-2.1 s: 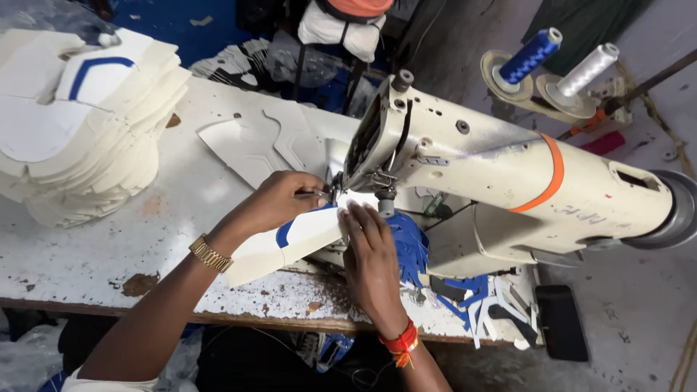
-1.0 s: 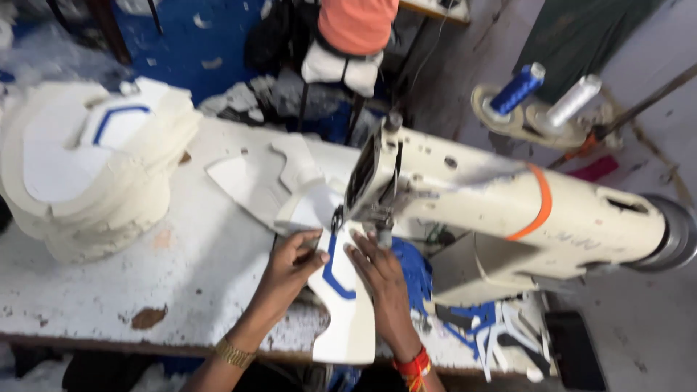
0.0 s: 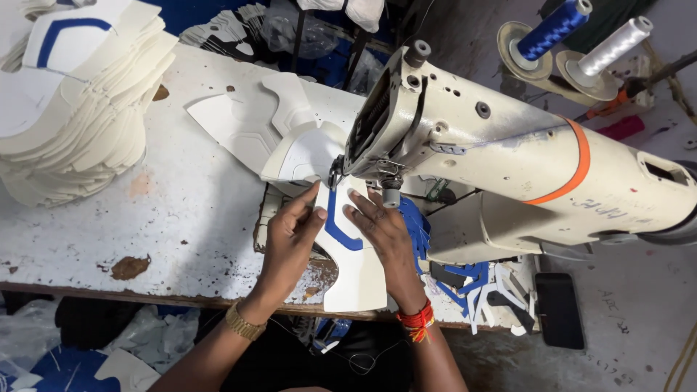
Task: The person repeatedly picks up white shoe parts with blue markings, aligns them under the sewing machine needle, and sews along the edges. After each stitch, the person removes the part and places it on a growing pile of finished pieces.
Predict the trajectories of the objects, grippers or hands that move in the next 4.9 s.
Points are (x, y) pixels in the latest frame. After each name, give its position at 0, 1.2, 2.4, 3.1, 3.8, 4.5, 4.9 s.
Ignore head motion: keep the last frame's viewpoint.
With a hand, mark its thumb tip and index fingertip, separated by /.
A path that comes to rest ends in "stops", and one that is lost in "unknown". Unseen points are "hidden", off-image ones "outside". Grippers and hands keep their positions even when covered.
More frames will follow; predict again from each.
white shoe upper with blue trim: (340, 216) (327, 200) (322, 187) (351, 175) (346, 192) (326, 164) (299, 166)
white shoe upper with blue trim: (38, 71) (38, 71) (38, 71) (38, 71) (6, 49) (40, 77) (200, 244)
left hand: (325, 211)/(320, 182) (325, 167)/(338, 156) (323, 173)/(327, 158) (336, 162)/(340, 156) (74, 100)/outside (79, 114)/(6, 67) (253, 297)/(226, 259)
right hand: (359, 232)/(345, 205) (365, 228)/(346, 180) (362, 217)/(354, 177) (371, 208)/(363, 174) (345, 269)/(356, 245) (357, 203)/(353, 194) (332, 278)/(336, 261)

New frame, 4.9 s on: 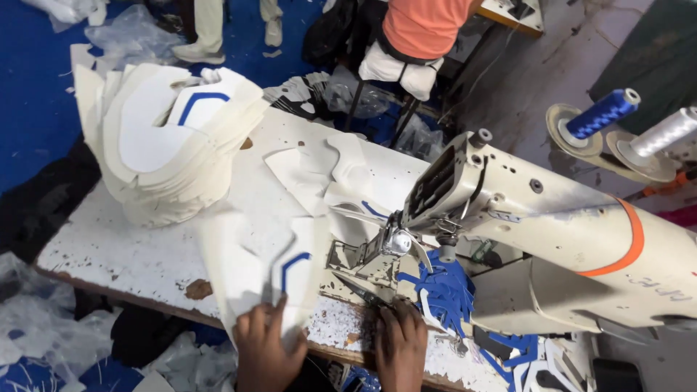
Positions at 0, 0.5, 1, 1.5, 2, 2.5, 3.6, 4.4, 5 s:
white shoe upper with blue trim: (265, 278) (283, 305) (302, 295) (275, 292) (277, 287) (305, 296) (310, 310) (314, 319) (317, 317)
blue angled trim strip: hidden hidden hidden hidden hidden hidden (481, 331) (365, 291) (358, 288)
left hand: (303, 335)/(284, 294) (250, 331)/(247, 321) (285, 318)/(286, 309) (257, 321)/(261, 309) (262, 309)/(260, 298) (283, 311)/(282, 303) (287, 324)/(288, 315) (293, 329)/(291, 319) (298, 331)/(291, 319)
right hand: (380, 326)/(384, 309) (304, 318)/(299, 290) (329, 320)/(323, 295) (420, 319)/(417, 323) (455, 307)/(460, 293) (457, 305)/(465, 301) (488, 344)/(490, 335) (372, 314)/(371, 293) (359, 309)/(361, 290)

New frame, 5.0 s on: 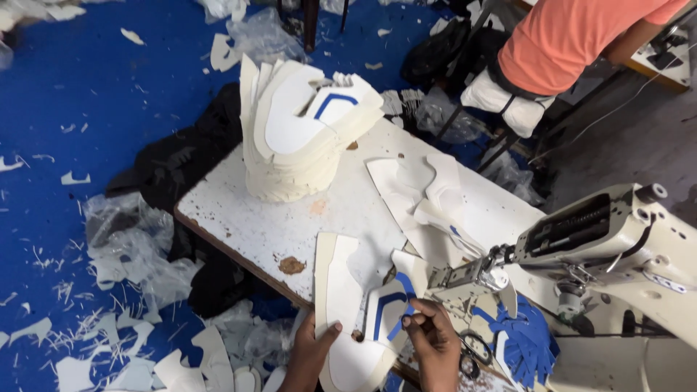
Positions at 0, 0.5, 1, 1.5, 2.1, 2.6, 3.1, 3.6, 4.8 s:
white shoe upper with blue trim: (359, 316) (356, 313) (353, 308) (359, 296) (355, 292) (355, 292) (364, 299) (366, 301) (374, 298)
blue angled trim strip: (409, 299) (413, 302) (406, 286) (347, 279) (343, 276) (345, 275) (358, 280) (364, 286) (376, 282)
left hand: (338, 324)/(333, 310) (337, 322)/(334, 310) (333, 317)/(331, 305) (337, 309)/(339, 299) (333, 304)/(336, 295) (341, 309)/(336, 299) (350, 318)/(346, 300) (353, 322)/(344, 293) (364, 314)/(369, 307)
right hand: (405, 321)/(412, 302) (411, 325)/(416, 305) (409, 308)/(410, 290) (349, 296)/(347, 280) (346, 293)/(342, 276) (348, 291)/(344, 275) (361, 281)/(370, 256) (362, 288)/(362, 275) (375, 285)/(371, 265)

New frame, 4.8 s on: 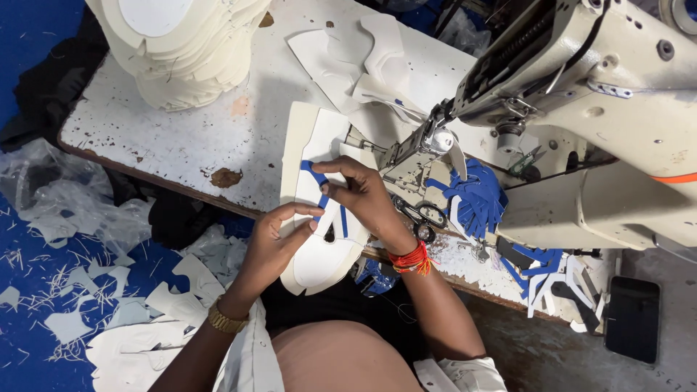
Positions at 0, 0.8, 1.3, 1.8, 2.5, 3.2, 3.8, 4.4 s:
white shoe upper with blue trim: (325, 205) (342, 224) (360, 185) (358, 165) (357, 168) (367, 171) (377, 172) (399, 175)
blue angled trim strip: (323, 187) (370, 221) (399, 177) (395, 158) (395, 161) (406, 152) (412, 142) (416, 127)
left hand: (316, 223)/(322, 214) (325, 234)/(350, 230) (362, 174)/(381, 176) (362, 144)/(378, 153) (358, 151)/(373, 157) (369, 157)/(389, 156) (381, 152)/(400, 148) (400, 163)/(412, 148)
right hand: (324, 191)/(314, 169) (379, 223)/(383, 196) (413, 183)/(419, 161) (412, 170)/(410, 159) (403, 175)/(418, 146) (393, 187)/(420, 148) (402, 188)/(423, 139) (428, 167)/(420, 137)

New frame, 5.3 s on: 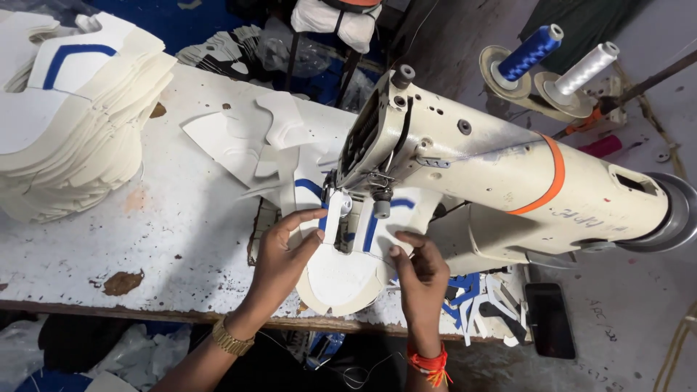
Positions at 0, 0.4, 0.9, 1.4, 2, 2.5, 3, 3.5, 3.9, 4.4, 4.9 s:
white shoe upper with blue trim: (267, 174) (267, 174) (267, 174) (267, 174) (267, 152) (226, 152) (211, 148) (234, 158) (256, 147) stops
white shoe upper with blue trim: (346, 237) (341, 235) (341, 217) (344, 213) (332, 202) (332, 202) (332, 202) (332, 202) (332, 202) (335, 205) (312, 223)
blue angled trim strip: (322, 198) (322, 196) (323, 173) (325, 166) (318, 174) (318, 174) (318, 174) (318, 174) (318, 174) (320, 187) (289, 222)
black-handled scissors: hidden hidden hidden hidden hidden (291, 282) (263, 250) (278, 248) (318, 281) (346, 286) (346, 286)
left hand: (322, 236)/(326, 213) (323, 231)/(327, 211) (321, 208)/(316, 195) (318, 205)/(318, 180) (276, 171)/(273, 162) (270, 196)/(253, 170) (270, 199)/(255, 176) (265, 196)/(251, 184) (241, 181)/(222, 164) (324, 179)/(327, 178) (328, 203)/(329, 190)
right hand: (396, 250)/(399, 236) (373, 249)/(381, 231) (378, 219)/(387, 203) (396, 231)/(408, 208) (345, 283)/(344, 266) (306, 305)/(314, 269) (284, 270)/(293, 235) (290, 274)/(297, 236) (321, 301)/(333, 270) (356, 279)/(356, 262) (349, 244)/(346, 210)

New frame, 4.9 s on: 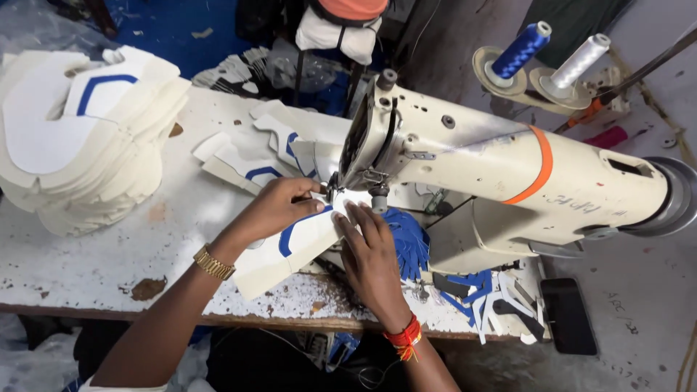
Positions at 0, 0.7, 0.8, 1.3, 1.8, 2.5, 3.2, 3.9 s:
white shoe upper with blue trim: (310, 229) (312, 224) (318, 222) (328, 219) (328, 215) (330, 200) (324, 200) (321, 194)
blue angled trim strip: (290, 229) (299, 229) (303, 230) (321, 236) (326, 233) (334, 210) (328, 205) (327, 207)
left hand: (324, 208)/(326, 196) (320, 202)/(321, 195) (320, 202)/(319, 198) (319, 211)/(314, 199) (318, 233)/(310, 202) (321, 204)/(315, 178) (321, 193)/(330, 180) (316, 207)/(306, 181)
right hand: (346, 246)/(340, 213) (350, 232)/(339, 201) (351, 231)/(338, 197) (333, 255)/(332, 217) (339, 244)/(334, 210) (343, 230)/(342, 189) (357, 237)/(341, 195) (353, 230)/(339, 192)

